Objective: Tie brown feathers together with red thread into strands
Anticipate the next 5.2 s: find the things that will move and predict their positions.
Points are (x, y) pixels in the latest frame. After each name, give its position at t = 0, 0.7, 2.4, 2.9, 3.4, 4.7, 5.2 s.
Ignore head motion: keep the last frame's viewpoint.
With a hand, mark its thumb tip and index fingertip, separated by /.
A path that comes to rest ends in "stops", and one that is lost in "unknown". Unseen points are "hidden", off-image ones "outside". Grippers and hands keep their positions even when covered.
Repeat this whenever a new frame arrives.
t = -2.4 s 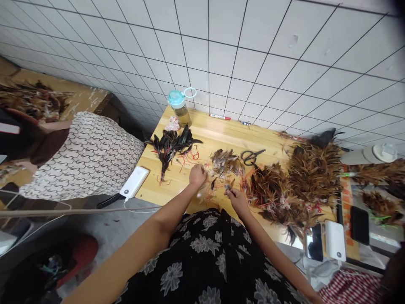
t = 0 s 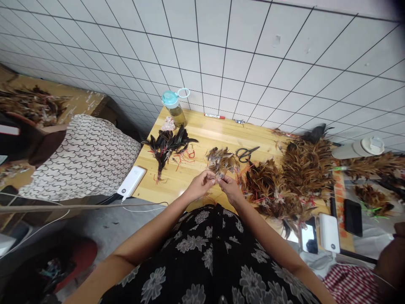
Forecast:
brown feather bunch with red thread: (220, 174) (219, 175) hidden (217, 177) (215, 178) (213, 181) (210, 183)
left hand: (214, 180)/(215, 176) (212, 181)/(213, 181) (200, 177)/(204, 174) (214, 183)/(216, 183) (215, 185)/(213, 185) (212, 189)/(209, 190) (210, 187)/(208, 189)

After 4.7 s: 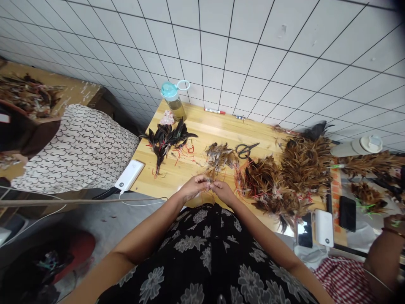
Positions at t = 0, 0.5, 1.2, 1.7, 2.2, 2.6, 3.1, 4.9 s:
brown feather bunch with red thread: (212, 177) (210, 178) (226, 164) (221, 170) (222, 170) (222, 168) (226, 167) (237, 167)
left hand: (211, 184)/(208, 185) (209, 182)/(207, 184) (207, 171)/(207, 171) (204, 169)/(205, 170) (216, 171)/(214, 170) (221, 171)/(220, 169) (210, 188)/(214, 187) (214, 168)/(213, 167)
right hand: (209, 185)/(207, 192) (207, 184)/(207, 191) (223, 171)/(221, 175) (219, 174)/(218, 178) (222, 173)/(219, 174) (220, 172)/(220, 175) (223, 171)/(222, 173) (233, 173)/(231, 174)

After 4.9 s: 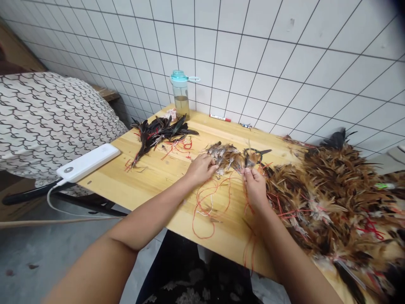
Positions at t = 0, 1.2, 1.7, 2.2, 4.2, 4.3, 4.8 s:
brown feather bunch with red thread: (251, 160) (245, 167) (255, 165) hidden hidden (254, 166) (252, 170)
left hand: (216, 166)/(214, 166) (240, 168)/(235, 169) (235, 165)/(236, 165) (230, 167)/(231, 169) (241, 174)/(238, 174) stops

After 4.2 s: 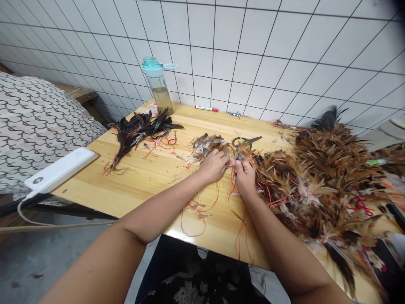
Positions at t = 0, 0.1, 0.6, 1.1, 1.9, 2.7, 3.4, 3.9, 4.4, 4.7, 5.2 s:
brown feather bunch with red thread: hidden (242, 155) (240, 159) (242, 155) (246, 155) (242, 153) (242, 153) (229, 161) (227, 163) (228, 159) (232, 156)
left hand: (229, 165)/(226, 165) (228, 163)/(226, 164) (225, 164)/(224, 164) (219, 153)/(225, 152) (224, 155)/(227, 154) (204, 147)/(217, 143) (211, 148)/(213, 149) (216, 163)/(216, 164) (214, 161)/(217, 161) (216, 157)/(224, 149) (227, 166)/(224, 168)

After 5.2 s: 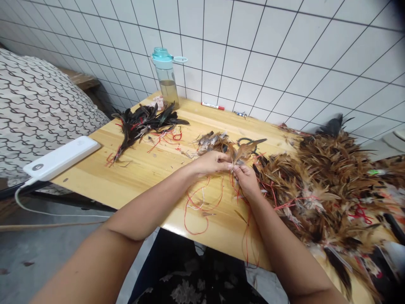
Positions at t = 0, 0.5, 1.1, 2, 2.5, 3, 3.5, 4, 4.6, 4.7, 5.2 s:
brown feather bunch with red thread: (239, 156) (232, 158) (229, 155) (234, 162) (221, 150) (223, 153) (239, 162) (242, 162) (230, 154) (233, 156) (235, 158)
left hand: (235, 166)/(230, 168) (236, 167)/(233, 161) (234, 162)/(226, 165) (241, 175)/(229, 178) (226, 152)/(229, 153) (228, 150)/(230, 153) (251, 172)/(254, 175) (251, 171)/(250, 175) (237, 160)/(240, 161) (240, 164)/(242, 162) (238, 168)/(235, 164)
right hand: (232, 165)/(234, 174) (228, 169)/(229, 175) (235, 164)/(233, 165) (237, 167)/(238, 160) (232, 165)/(230, 168) (249, 160)/(245, 156) (255, 162)/(246, 167) (259, 159)/(238, 162) (228, 172)/(227, 170) (232, 169)/(229, 171) (231, 166)/(233, 176)

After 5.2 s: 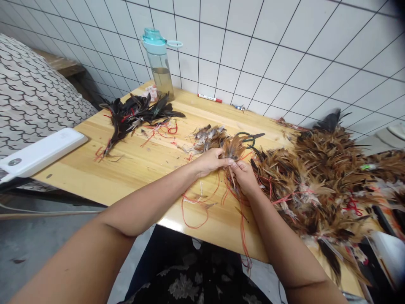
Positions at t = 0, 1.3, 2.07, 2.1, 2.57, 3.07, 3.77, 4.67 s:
brown feather bunch with red thread: (234, 153) (236, 156) (224, 159) (224, 159) (230, 159) stops
left hand: (237, 163)/(233, 159) (203, 148)/(200, 148) (223, 162)/(216, 161) (223, 163)/(216, 162) (214, 148)/(215, 147) (209, 151)/(213, 153) (217, 151)/(218, 153) (228, 157)/(225, 155)
right hand: (229, 161)/(231, 171) (235, 160)/(232, 161) (223, 166)/(220, 166) (223, 166)/(220, 166) (228, 162)/(225, 165) stops

